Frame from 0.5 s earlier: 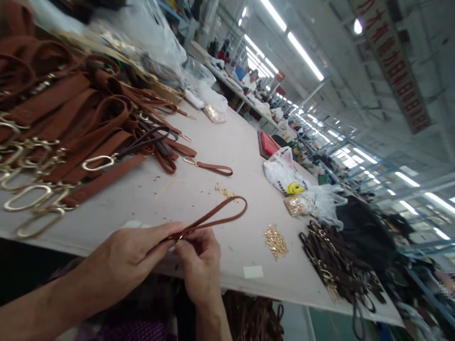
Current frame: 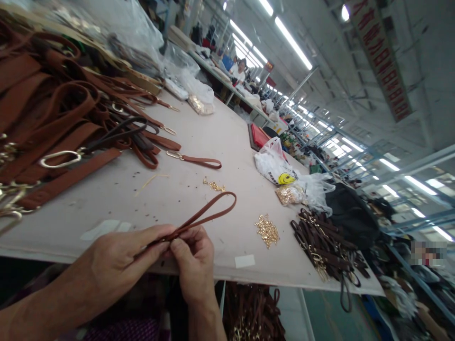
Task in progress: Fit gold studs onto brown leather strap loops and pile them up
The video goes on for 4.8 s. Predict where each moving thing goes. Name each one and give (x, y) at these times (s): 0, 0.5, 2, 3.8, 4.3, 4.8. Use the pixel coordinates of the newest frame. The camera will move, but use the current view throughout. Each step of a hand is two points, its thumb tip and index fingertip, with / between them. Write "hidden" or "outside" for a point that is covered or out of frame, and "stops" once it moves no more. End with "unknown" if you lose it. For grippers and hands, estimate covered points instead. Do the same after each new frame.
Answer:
brown leather strap loop with gold clasp: (195, 220) (195, 216) (181, 223) (188, 245) hidden hidden
dark brown leather strap loop with gold clasp: (100, 140) (100, 140) (100, 140) (100, 140) (117, 133) (122, 138)
left hand: (165, 245)/(178, 231) (174, 236)/(180, 232) (161, 242)/(164, 245) (161, 263)/(164, 257) (117, 163)/(112, 147) (91, 139)/(85, 137)
right hand: (174, 242)/(178, 241) (193, 235)/(196, 235) (176, 243)/(176, 242) unknown

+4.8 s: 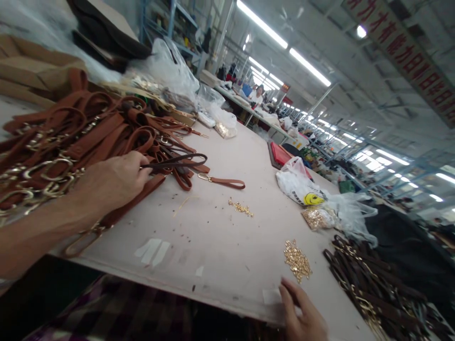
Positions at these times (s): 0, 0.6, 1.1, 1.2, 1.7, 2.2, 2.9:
dark brown leather strap loop with gold clasp: (169, 165) (199, 209) (214, 227) (215, 228) (216, 240) (219, 238) (224, 237)
left hand: (153, 170)/(148, 168) (176, 214)/(184, 208) (193, 246)/(201, 239) (195, 249)/(203, 241) (197, 260)/(206, 250) unknown

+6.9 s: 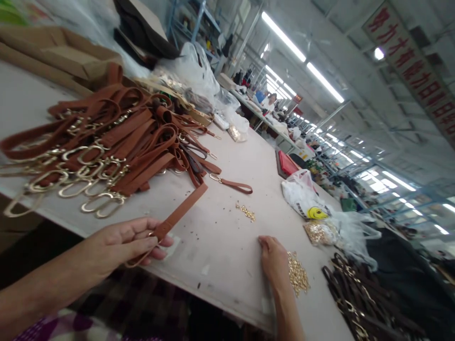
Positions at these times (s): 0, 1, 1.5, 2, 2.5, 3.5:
brown leather strap loop with gold clasp: hidden (215, 239) (218, 244) (220, 235) (215, 229) (219, 253)
right hand: (264, 241)/(257, 239) (207, 262)/(207, 259) (210, 264)/(216, 258) (257, 262)/(260, 257) (300, 294)/(296, 286) (237, 279)/(242, 272)

